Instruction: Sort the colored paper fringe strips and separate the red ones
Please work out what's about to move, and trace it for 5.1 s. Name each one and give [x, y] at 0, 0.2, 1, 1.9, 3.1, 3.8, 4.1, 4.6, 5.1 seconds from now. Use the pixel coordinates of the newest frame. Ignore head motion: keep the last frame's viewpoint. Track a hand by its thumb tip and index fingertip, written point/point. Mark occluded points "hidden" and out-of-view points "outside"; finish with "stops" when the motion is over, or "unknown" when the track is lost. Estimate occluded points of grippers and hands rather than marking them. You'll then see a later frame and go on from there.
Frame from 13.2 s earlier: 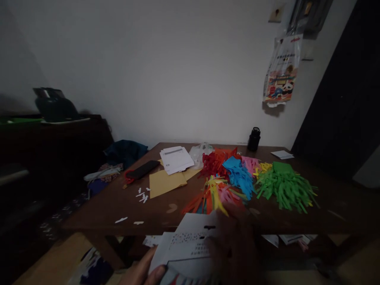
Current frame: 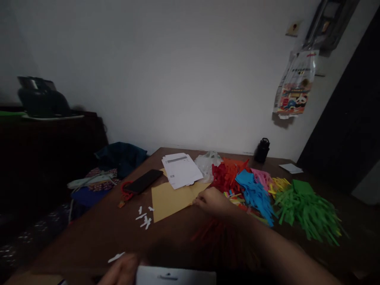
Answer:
white packaging cards with hang slot: hidden hidden hidden [179, 268] [179, 268] [173, 265] [157, 271] [167, 281] outside
yellow-brown envelope: [172, 199] [176, 203] [193, 222] [189, 244] [190, 249] [189, 230] [184, 234] [189, 215] [189, 215]

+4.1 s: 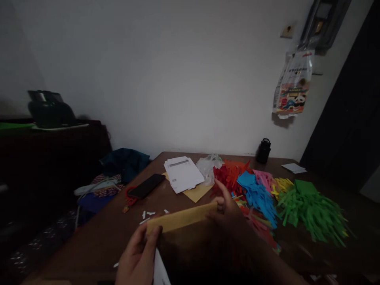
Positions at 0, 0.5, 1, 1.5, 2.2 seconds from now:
white packaging cards with hang slot: [160, 272] [170, 283] outside outside outside
yellow-brown envelope: [187, 236] [192, 217] stops
left hand: [158, 223]/[156, 216] [143, 231]/[146, 227] [189, 253]/[188, 255] [205, 270]/[202, 273] [209, 272]/[205, 279]
right hand: [209, 211]/[215, 179] [188, 269]/[195, 204] [232, 252]/[230, 251] outside outside/[224, 284]

